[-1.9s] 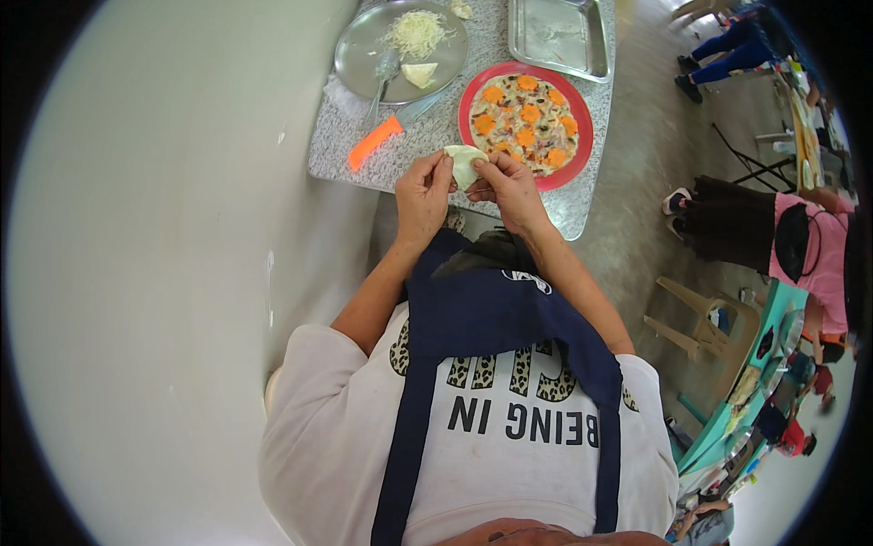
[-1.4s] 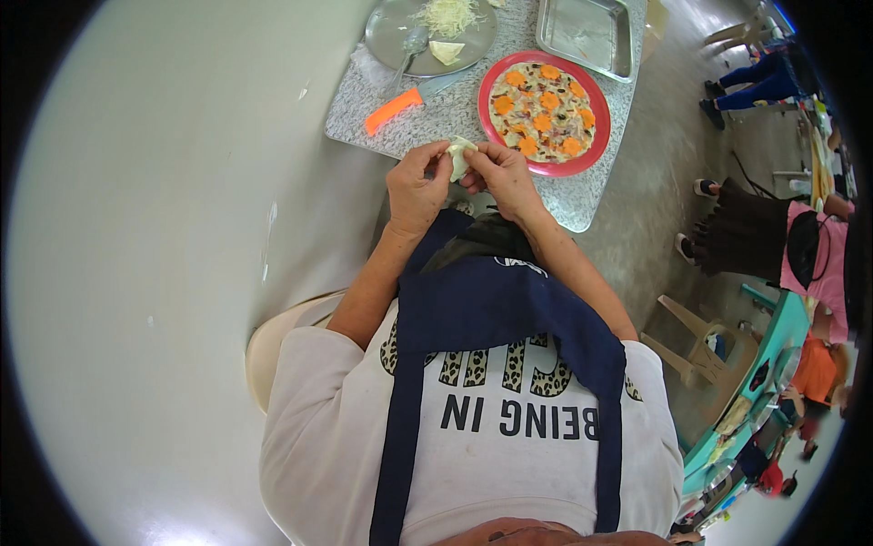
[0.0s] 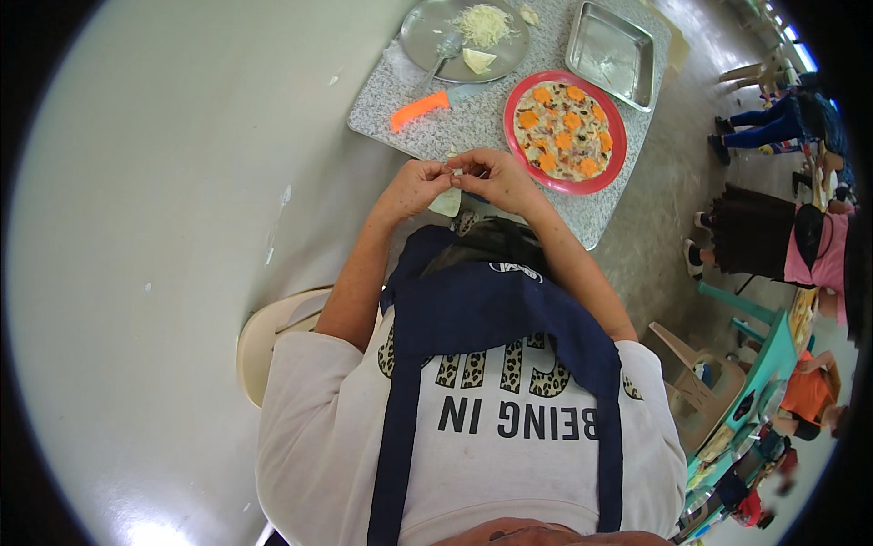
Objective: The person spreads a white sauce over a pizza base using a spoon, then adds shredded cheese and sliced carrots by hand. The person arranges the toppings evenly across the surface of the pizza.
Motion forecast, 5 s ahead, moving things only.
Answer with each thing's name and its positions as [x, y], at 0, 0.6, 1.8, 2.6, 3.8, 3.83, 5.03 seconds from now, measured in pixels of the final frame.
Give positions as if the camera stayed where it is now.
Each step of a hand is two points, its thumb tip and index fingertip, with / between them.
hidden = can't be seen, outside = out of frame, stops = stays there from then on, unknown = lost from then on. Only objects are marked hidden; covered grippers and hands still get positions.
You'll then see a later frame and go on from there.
pale green cabbage leaf: [447, 198] [433, 197] [461, 117] [474, 133] [482, 140] [483, 140] [497, 151]
left hand: [455, 179]/[457, 183] [447, 182]/[453, 186] [449, 110]/[456, 108] [470, 128]/[474, 116] [486, 153]/[478, 121] [487, 154]/[480, 122] [485, 154]/[485, 148]
right hand: [457, 180]/[454, 168] [459, 167]/[450, 163] [477, 130]/[475, 113] [489, 149]/[486, 134] [499, 150]/[491, 139] [500, 150]/[491, 141] [507, 152]/[505, 142]

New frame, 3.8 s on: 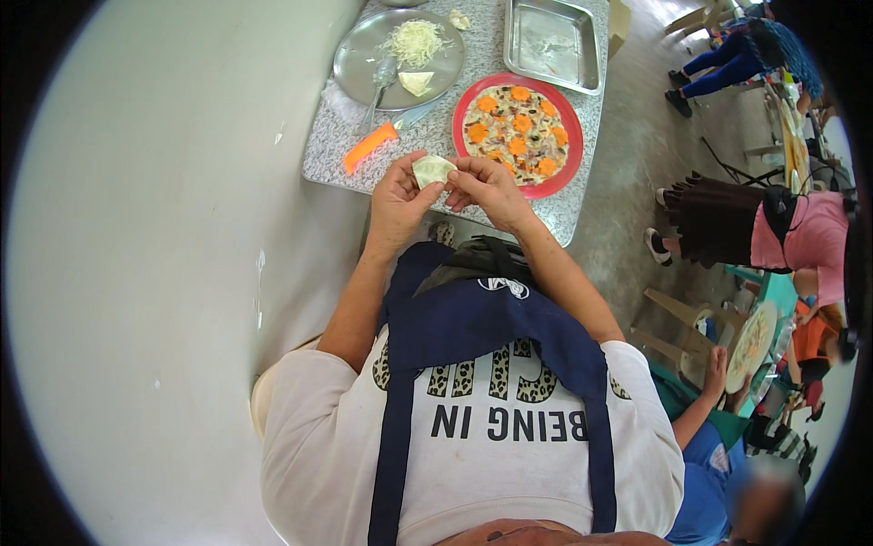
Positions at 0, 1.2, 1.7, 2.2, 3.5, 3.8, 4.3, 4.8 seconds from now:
pale green cabbage leaf: [432, 171] [450, 176] [451, 170] [454, 171] [480, 196] [503, 195] [532, 165] [553, 152]
left hand: [439, 185]/[426, 153] [439, 182]/[438, 175] [439, 172]/[437, 169] [444, 171]/[443, 164] [428, 154]/[432, 143] [445, 142]/[450, 129] [508, 145]/[504, 131] [534, 138]/[540, 125]
right hand: [452, 177]/[441, 168] [460, 175]/[456, 165] [462, 177]/[462, 171] [460, 171]/[457, 170] [488, 193]/[487, 196] [512, 192]/[507, 194] [541, 171]/[538, 171] [558, 156]/[558, 156]

